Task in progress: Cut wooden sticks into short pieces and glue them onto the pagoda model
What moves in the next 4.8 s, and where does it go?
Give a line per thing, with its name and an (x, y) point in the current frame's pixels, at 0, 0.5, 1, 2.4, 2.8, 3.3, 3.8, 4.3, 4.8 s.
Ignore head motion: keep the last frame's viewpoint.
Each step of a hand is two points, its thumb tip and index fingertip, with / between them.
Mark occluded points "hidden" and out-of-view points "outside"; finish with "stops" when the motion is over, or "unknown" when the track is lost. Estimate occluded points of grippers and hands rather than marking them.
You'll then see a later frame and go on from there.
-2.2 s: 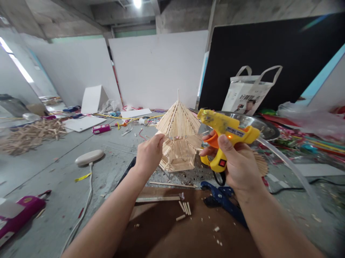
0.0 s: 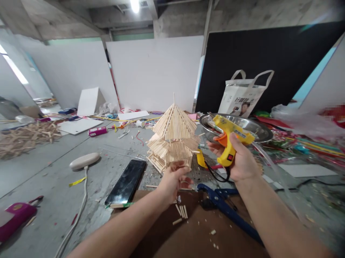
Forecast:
yellow hot glue gun: (232, 135) (234, 135) (243, 131) (238, 133) (238, 134) (239, 133) (235, 136) (216, 145) (216, 143)
short wooden stick piece: hidden hidden hidden hidden hidden (186, 178) (184, 168) (185, 167) (185, 160)
left hand: (189, 168)/(186, 164) (177, 158)/(178, 160) (169, 153)/(169, 155) (176, 205)/(176, 206) (177, 208)/(176, 208) (186, 182)/(186, 182) (184, 163)/(182, 165) (182, 155)/(179, 163) (183, 161)/(182, 167)
right hand: (229, 135)/(223, 136) (232, 137)/(224, 137) (242, 132)/(231, 132) (235, 137)/(226, 137) (234, 137)/(225, 137) (234, 138)/(226, 137) (231, 139)/(222, 140) (210, 150)/(204, 149) (210, 149)/(203, 148)

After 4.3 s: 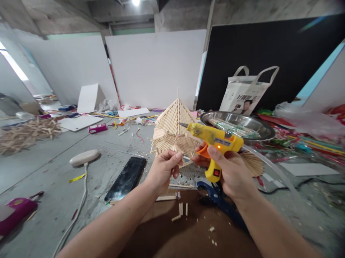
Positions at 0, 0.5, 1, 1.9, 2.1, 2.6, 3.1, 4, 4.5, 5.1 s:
yellow hot glue gun: (217, 142) (217, 141) (217, 145) (213, 147) (214, 147) (215, 146) (224, 142) (232, 139) stops
short wooden stick piece: (185, 164) (185, 157) (171, 144) (172, 143) (173, 143) (172, 143) (176, 138) (182, 135) stops
left hand: (182, 153)/(178, 160) (183, 159)/(181, 164) (172, 146)/(172, 153) (171, 146)/(171, 154) (171, 146)/(171, 154) (172, 146)/(171, 155) (174, 142)/(170, 151) (177, 136)/(173, 142) (179, 136)/(174, 142) (180, 136)/(175, 142)
right hand: (211, 148)/(204, 146) (211, 147)/(203, 145) (215, 148)/(208, 153) (210, 153)/(210, 163) (210, 153)/(211, 163) (210, 151)/(211, 161) (218, 146)/(218, 156) (226, 143)/(224, 154) stops

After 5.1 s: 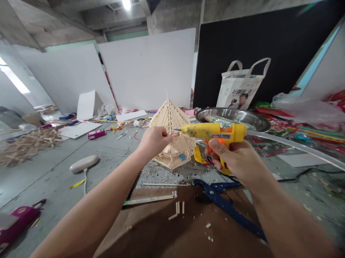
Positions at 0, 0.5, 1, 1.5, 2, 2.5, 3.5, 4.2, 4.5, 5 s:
left hand: (171, 136)/(166, 142) (170, 142)/(165, 138) (169, 139)/(170, 136) (169, 140)/(170, 138) (170, 140)/(170, 141) (170, 139)/(169, 142) (170, 140)/(169, 142) (171, 139)/(169, 141) stops

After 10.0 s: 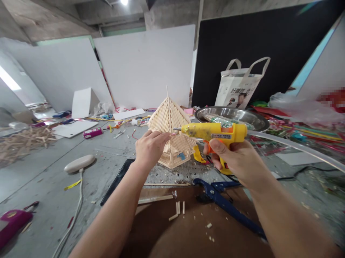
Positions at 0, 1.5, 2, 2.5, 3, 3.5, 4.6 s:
yellow hot glue gun: (216, 135) (215, 136) (215, 136) (217, 135) (225, 133) (232, 129) (231, 129)
wooden stick pagoda model: (169, 135) (169, 135) (169, 135) (169, 135) (169, 135) (169, 134) (159, 130)
left hand: (168, 138)/(169, 135) (168, 137)/(169, 136) (168, 138)/(169, 136) (168, 138)/(165, 136) (193, 169)/(194, 173) (180, 165)/(179, 158) (159, 156)/(156, 153)
right hand: (210, 141)/(209, 150) (209, 142)/(207, 150) (209, 142)/(208, 150) (210, 141)/(209, 150) (217, 137)/(214, 148) (224, 131)/(218, 141) (223, 131)/(218, 144)

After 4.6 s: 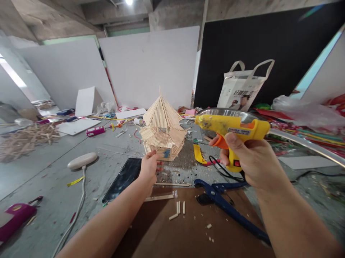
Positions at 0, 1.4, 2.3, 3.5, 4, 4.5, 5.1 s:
yellow hot glue gun: (235, 130) (231, 132) (208, 145) stops
short wooden stick piece: (184, 207) hidden (170, 143) stops
left hand: (161, 156)/(158, 152) (190, 181)/(190, 187) (168, 148)/(169, 153) stops
right hand: (227, 133)/(221, 144) (222, 135)/(217, 147) (202, 152)/(207, 159) (200, 152)/(203, 156) (202, 151)/(209, 159) stops

